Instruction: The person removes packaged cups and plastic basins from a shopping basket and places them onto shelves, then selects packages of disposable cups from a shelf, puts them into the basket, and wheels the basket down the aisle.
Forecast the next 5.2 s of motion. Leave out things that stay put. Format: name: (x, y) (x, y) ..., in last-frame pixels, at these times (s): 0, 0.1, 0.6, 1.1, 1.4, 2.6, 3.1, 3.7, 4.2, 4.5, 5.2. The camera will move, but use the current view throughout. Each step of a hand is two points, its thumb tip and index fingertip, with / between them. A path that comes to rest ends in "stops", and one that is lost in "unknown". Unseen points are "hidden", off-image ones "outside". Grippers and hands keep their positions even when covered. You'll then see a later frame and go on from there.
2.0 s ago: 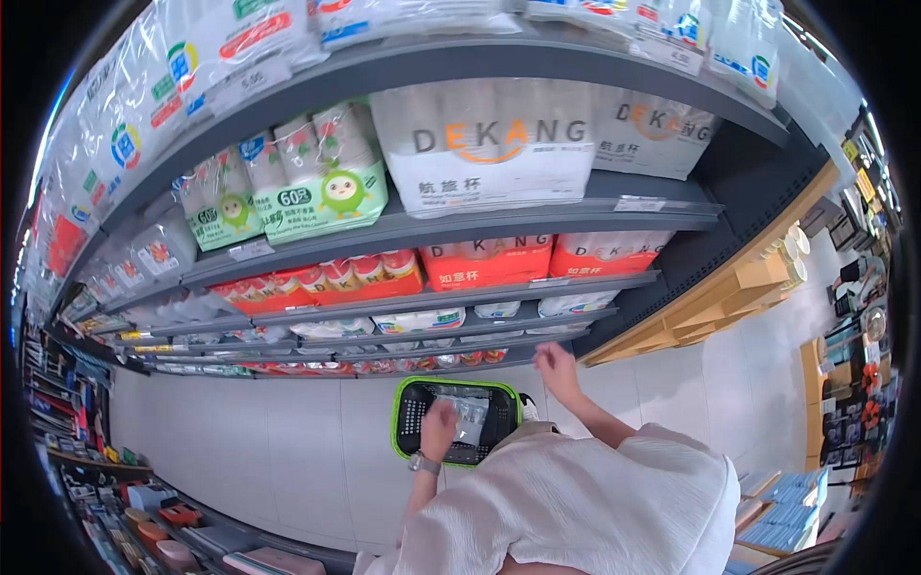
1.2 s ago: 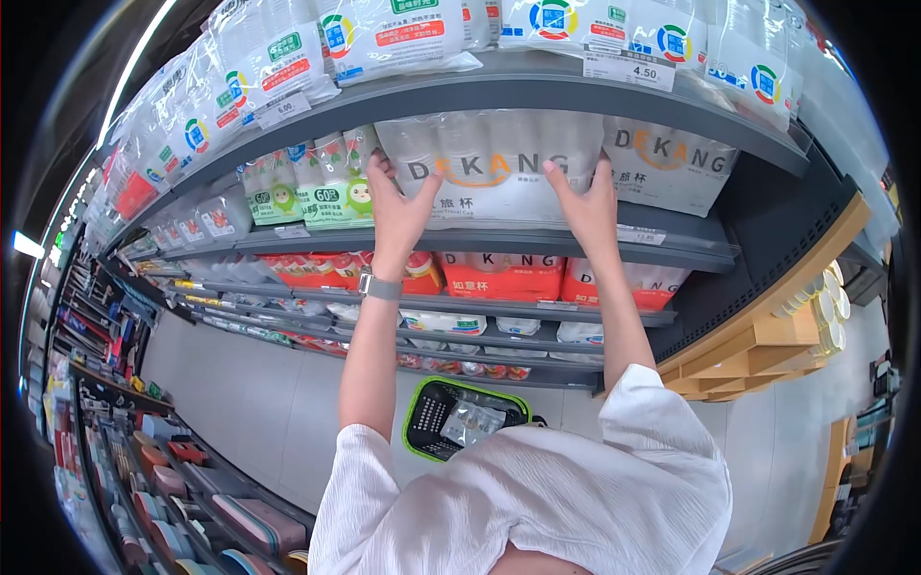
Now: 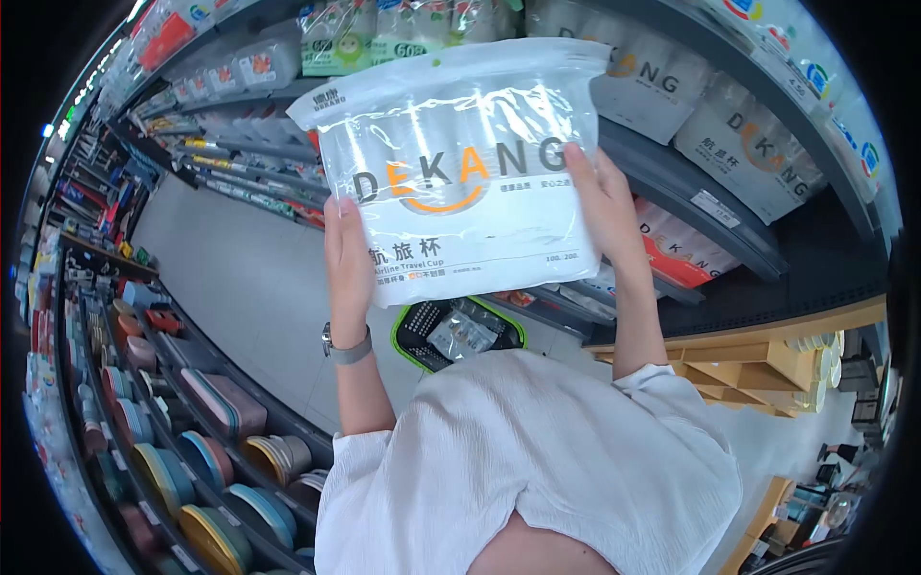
white DEKANG cup pack with hang hole: (460, 180) (435, 205) (394, 285) (364, 285) (374, 228) (418, 274) (418, 315) (415, 297) (430, 339) (444, 354) (458, 341)
left hand: (346, 202)/(362, 190) (325, 237)/(348, 228) (324, 334)/(312, 316) (329, 328)/(300, 311) (378, 295)/(326, 259) (399, 327)/(388, 294) (397, 351)/(385, 317) (403, 331)/(390, 308) (393, 341)/(403, 349) (408, 356)/(411, 367) (429, 332)/(420, 333)
right hand: (570, 148)/(562, 148) (523, 162)/(515, 169) (432, 215)/(428, 237) (424, 243)/(439, 227) (382, 285)/(379, 251) (422, 264)/(420, 264) (408, 300)/(416, 302) (469, 330)/(481, 329) (464, 328)/(469, 338) (474, 348)/(483, 355) (475, 356)/(485, 367)

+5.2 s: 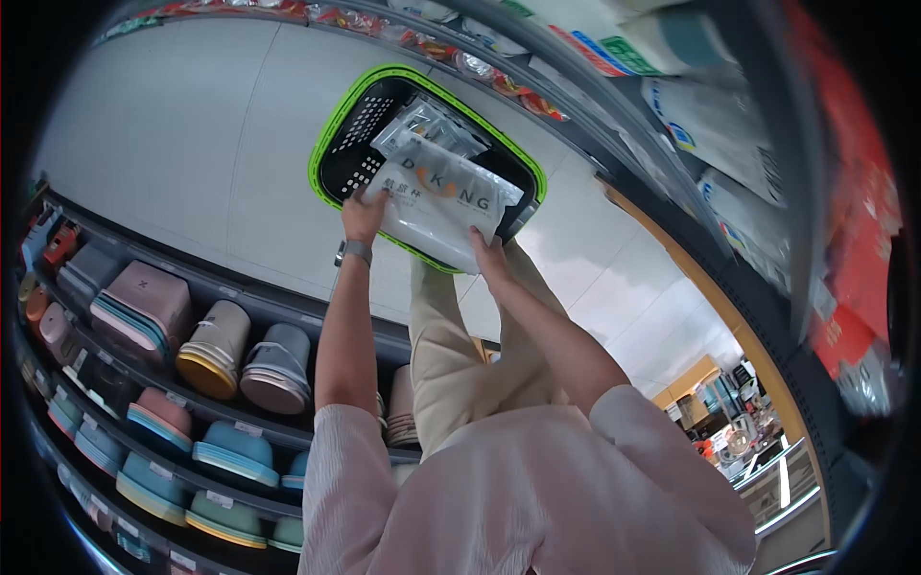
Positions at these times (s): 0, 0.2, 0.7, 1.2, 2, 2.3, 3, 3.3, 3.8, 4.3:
white DEKANG cup pack with hang hole: (439, 201) (428, 172) (418, 143) (415, 144) (412, 142) (421, 150) stops
left hand: (386, 191)/(366, 185) (381, 164)/(364, 156) (390, 156)/(389, 137) (355, 118)/(329, 114) (358, 116)/(333, 116) (363, 116)/(339, 118) (416, 341)/(393, 329) (412, 374)/(406, 368) (389, 340)/(382, 331) (508, 381)/(498, 357)
right hand: (469, 232)/(481, 238) (453, 196)/(465, 201) (437, 186)/(452, 183) (450, 154)/(458, 164) (446, 140)/(454, 144) (447, 194)/(460, 193) (576, 285)/(574, 287) (609, 308)/(605, 305) (614, 328)/(606, 330) (729, 372)/(730, 362)

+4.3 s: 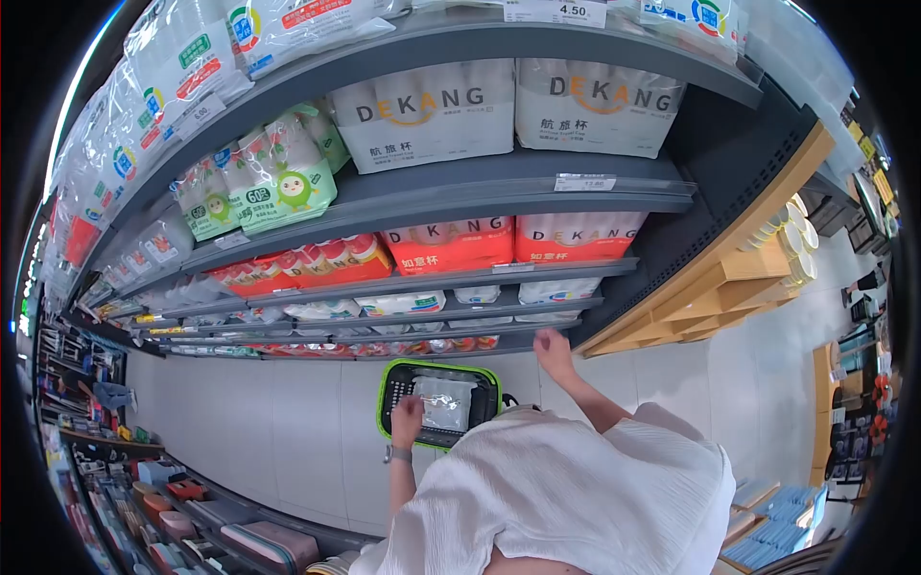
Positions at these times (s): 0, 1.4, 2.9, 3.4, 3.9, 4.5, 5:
white DEKANG cup pack with handle slot: (424, 115) (422, 118) (383, 320) (374, 403) (371, 392) (374, 381) (394, 387)
left hand: (419, 400)/(419, 400) (386, 106)/(336, 93) (326, 367)/(313, 354) (349, 470)/(347, 460) (347, 463)/(333, 450) (352, 450)/(336, 437) (361, 452)/(349, 437)
right hand: (538, 338)/(539, 335) (478, 112)/(527, 72) (442, 286)/(447, 245) (414, 378)/(402, 352) (419, 357)/(408, 335) (433, 361)/(421, 314) (438, 353)/(426, 337)

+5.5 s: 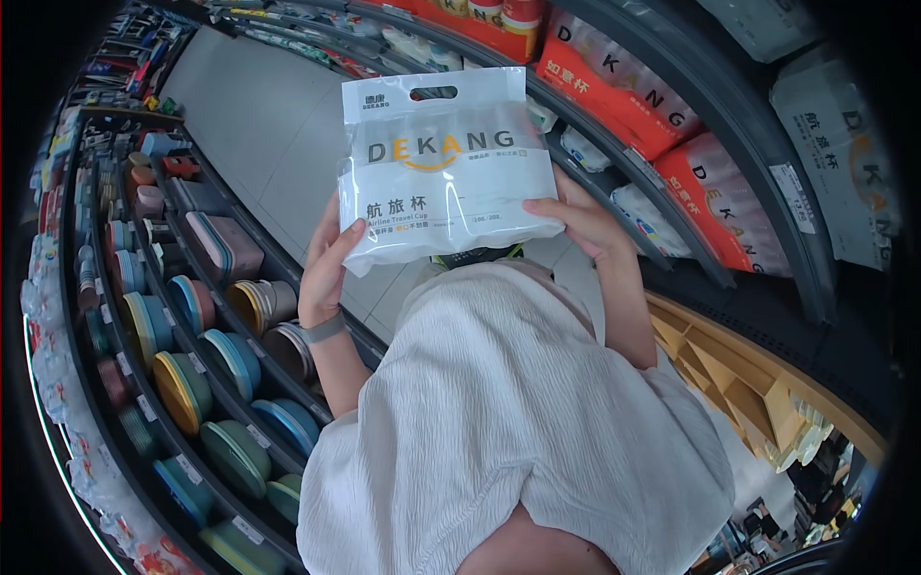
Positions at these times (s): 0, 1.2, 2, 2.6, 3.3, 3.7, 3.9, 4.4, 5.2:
white DEKANG cup pack with handle slot: (446, 172) (457, 185) (479, 191) (430, 213) (402, 188) (412, 181) (412, 180) (437, 196) (454, 190)
left hand: (360, 220)/(356, 191) (463, 239)/(480, 196) (476, 226)/(498, 193) (436, 246)/(444, 219) (417, 234)/(412, 208) (408, 206)/(400, 195) (405, 205)/(404, 206) (417, 200)/(415, 211) (430, 198)/(427, 197)
right hand: (525, 206)/(523, 157) (500, 181)/(487, 179) (512, 188)/(506, 190) (469, 217)/(472, 226) (440, 206)/(444, 214) (467, 214)/(466, 225) (463, 208)/(460, 219) (476, 237)/(477, 247) (474, 219)/(481, 236)

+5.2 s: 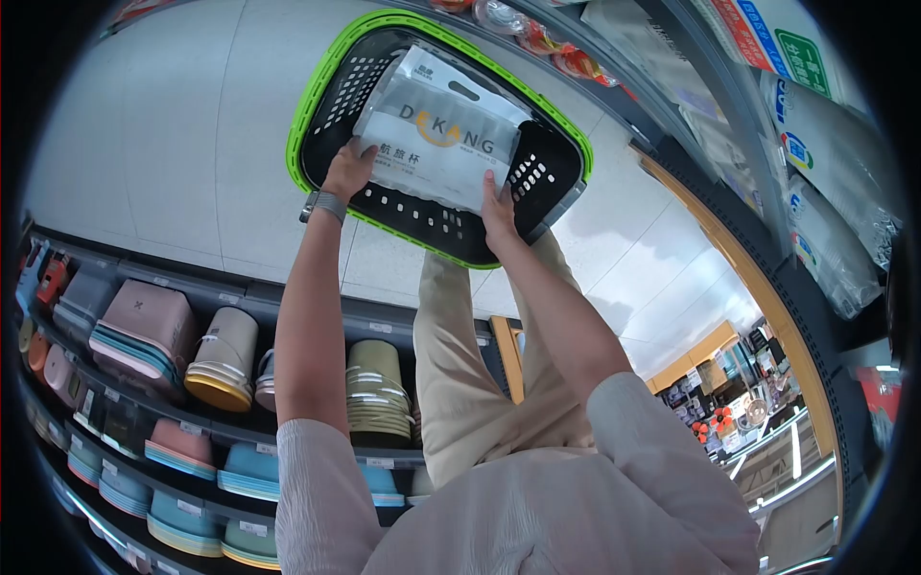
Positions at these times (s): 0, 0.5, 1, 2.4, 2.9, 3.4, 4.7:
white DEKANG cup pack with handle slot: (436, 134) (407, 133) stops
left hand: (375, 149)/(364, 141) (438, 194)/(435, 184) (474, 316)/(474, 305) (361, 393)/(358, 379) (382, 406)/(384, 397) (388, 411)/(389, 400) outside
right hand: (489, 170)/(500, 182) (457, 194)/(461, 184) (555, 255)/(552, 251) unknown

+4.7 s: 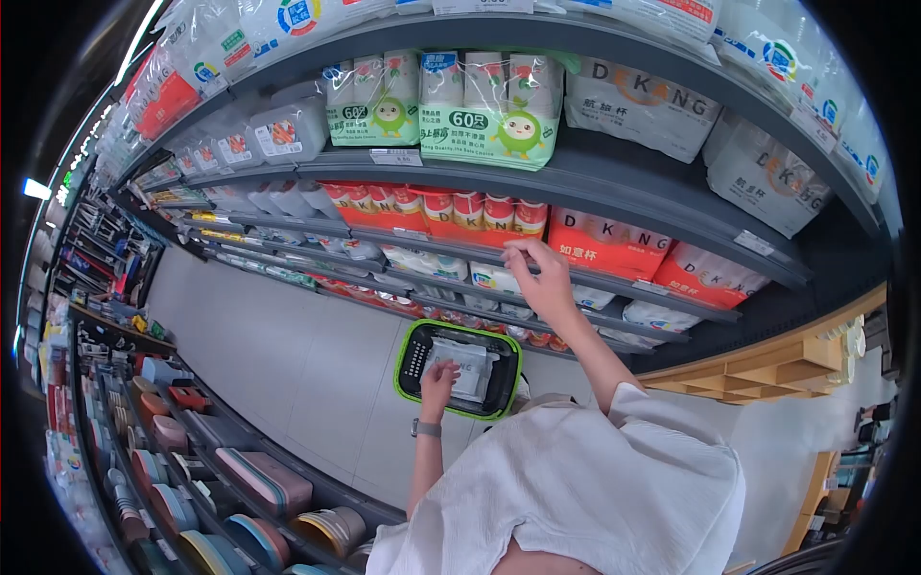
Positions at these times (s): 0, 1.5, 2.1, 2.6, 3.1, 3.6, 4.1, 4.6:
green pack of paper cups: (489, 111) (489, 111) (486, 113) (465, 116) (361, 269) (390, 362) (462, 377) (480, 383)
left hand: (449, 368)/(452, 362) (376, 193)/(373, 181) (419, 113)/(396, 93) (426, 141)/(404, 112) (325, 300)/(315, 297) (369, 392)/(374, 390) (431, 394)/(443, 392) (463, 399)/(465, 409)
right hand: (517, 253)/(513, 248) (539, 121)/(568, 114) (511, 123)/(553, 112) (516, 146)/(547, 109) (407, 248)/(400, 202) (407, 318)/(410, 314) (463, 350)/(471, 341) (475, 368)/(484, 355)

